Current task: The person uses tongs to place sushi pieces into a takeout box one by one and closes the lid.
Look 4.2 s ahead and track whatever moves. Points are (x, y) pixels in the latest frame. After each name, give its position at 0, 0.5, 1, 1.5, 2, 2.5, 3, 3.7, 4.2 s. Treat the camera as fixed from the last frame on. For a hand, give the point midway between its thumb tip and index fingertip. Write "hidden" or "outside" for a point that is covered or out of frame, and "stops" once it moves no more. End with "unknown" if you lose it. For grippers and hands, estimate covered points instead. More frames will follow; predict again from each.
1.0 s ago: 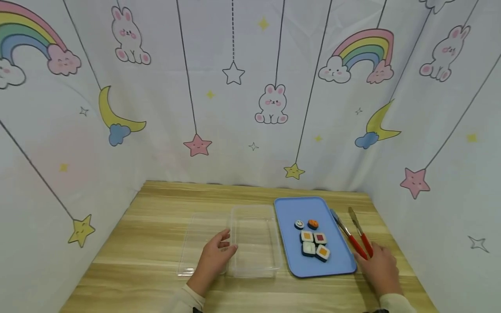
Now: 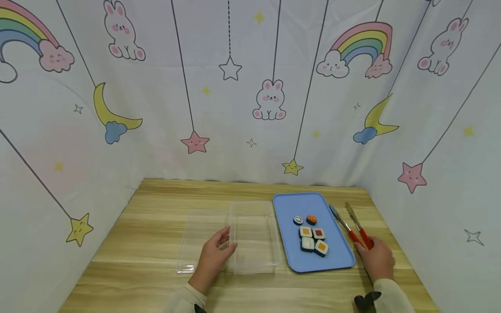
red-handled metal tongs: (353, 230) (348, 228) (342, 234) (338, 232) (338, 228) (336, 227) (336, 220) (286, 215) (267, 220)
small round sushi with orange topping: (312, 220) (312, 220) (312, 220) (312, 220) (312, 220) (310, 220) (308, 209) (257, 211) (241, 221)
right hand: (356, 239) (353, 238) (348, 244) (344, 239) (344, 234) (343, 232) (342, 225) (292, 219) (272, 222)

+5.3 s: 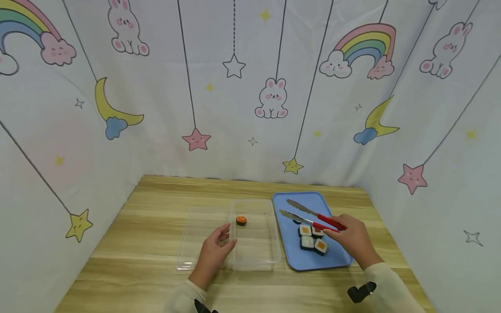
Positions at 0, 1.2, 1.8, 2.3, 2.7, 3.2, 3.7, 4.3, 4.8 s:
red-handled metal tongs: (315, 218) (322, 223) (319, 212) (284, 218) (277, 219) (281, 215) (326, 225) (333, 236) (330, 233)
small round white-topped sushi: (297, 221) (297, 218) (292, 205) (256, 215) (252, 218) stops
right hand: (318, 224) (327, 227) (324, 218) (289, 221) (279, 222) (286, 219) (330, 230) (337, 241) (334, 236)

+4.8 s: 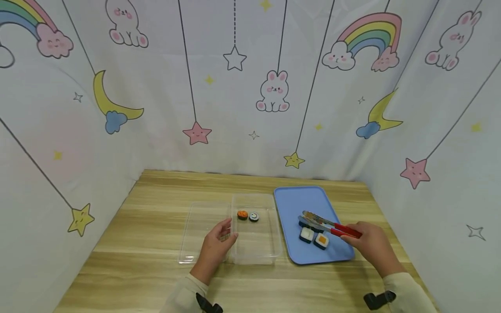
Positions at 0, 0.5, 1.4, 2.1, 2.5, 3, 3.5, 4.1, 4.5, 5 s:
red-handled metal tongs: (332, 228) (333, 228) (320, 212) (272, 224) (267, 225) (272, 219) (326, 220) (343, 235) (342, 234) (316, 216)
square sushi with orange center: (305, 220) (306, 219) (287, 203) (243, 224) stops
square sushi with red center: (319, 226) (319, 226) (319, 226) (319, 226) (319, 226) (319, 226) (319, 226) (319, 226) (318, 222) (287, 206)
right hand: (336, 232) (338, 232) (325, 218) (277, 226) (272, 227) (278, 222) (329, 225) (347, 241) (346, 239) (321, 222)

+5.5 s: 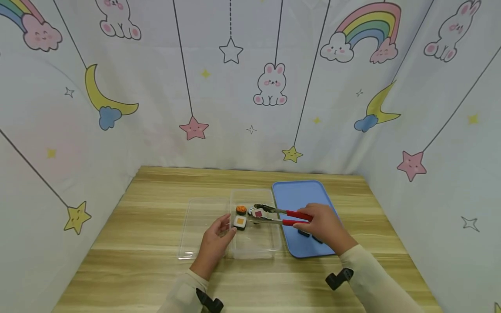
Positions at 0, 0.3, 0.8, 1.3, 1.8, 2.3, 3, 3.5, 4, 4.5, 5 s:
red-handled metal tongs: (284, 217) (278, 219) (278, 216) (314, 213) (333, 236) (332, 235) (312, 219) (277, 227) (272, 229) (276, 226) (318, 217)
square sushi with pale center: (304, 232) (304, 232) (304, 232) (304, 232) (304, 232) (304, 226) (280, 210) (248, 228) (244, 232) (249, 236) (249, 236)
right hand: (289, 220) (282, 222) (283, 219) (320, 217) (338, 239) (338, 238) (317, 223) (283, 229) (278, 230) (281, 228) (323, 220)

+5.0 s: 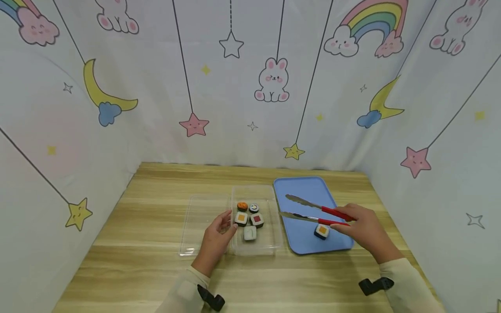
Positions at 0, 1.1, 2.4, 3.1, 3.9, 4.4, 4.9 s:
red-handled metal tongs: (319, 215) (355, 236) (288, 217) (318, 192) (355, 214) (356, 215) (356, 218)
square sushi with orange center: (322, 231) (320, 223) (264, 229) (271, 229) stops
left hand: (231, 216) (231, 215) (232, 216) (231, 216) (232, 215) (209, 208) (195, 213)
right hand: (325, 218) (360, 240) (293, 218) (324, 198) (354, 222) (345, 210) (210, 247)

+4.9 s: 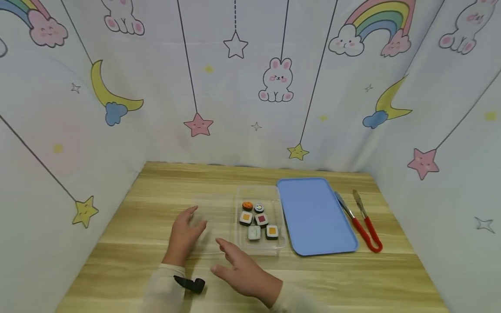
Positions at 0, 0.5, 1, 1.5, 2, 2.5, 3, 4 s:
clear plastic lid: (210, 225) (211, 225) (210, 218) (207, 192) (243, 187) (266, 205) (264, 213) (258, 215)
left hand: (199, 212) (199, 213) (186, 205) (182, 186) (219, 184) (237, 191) (237, 194) (236, 195)
right hand: (213, 246) (213, 235) (216, 226) (229, 205) (274, 182) (279, 197) (277, 214) (272, 212)

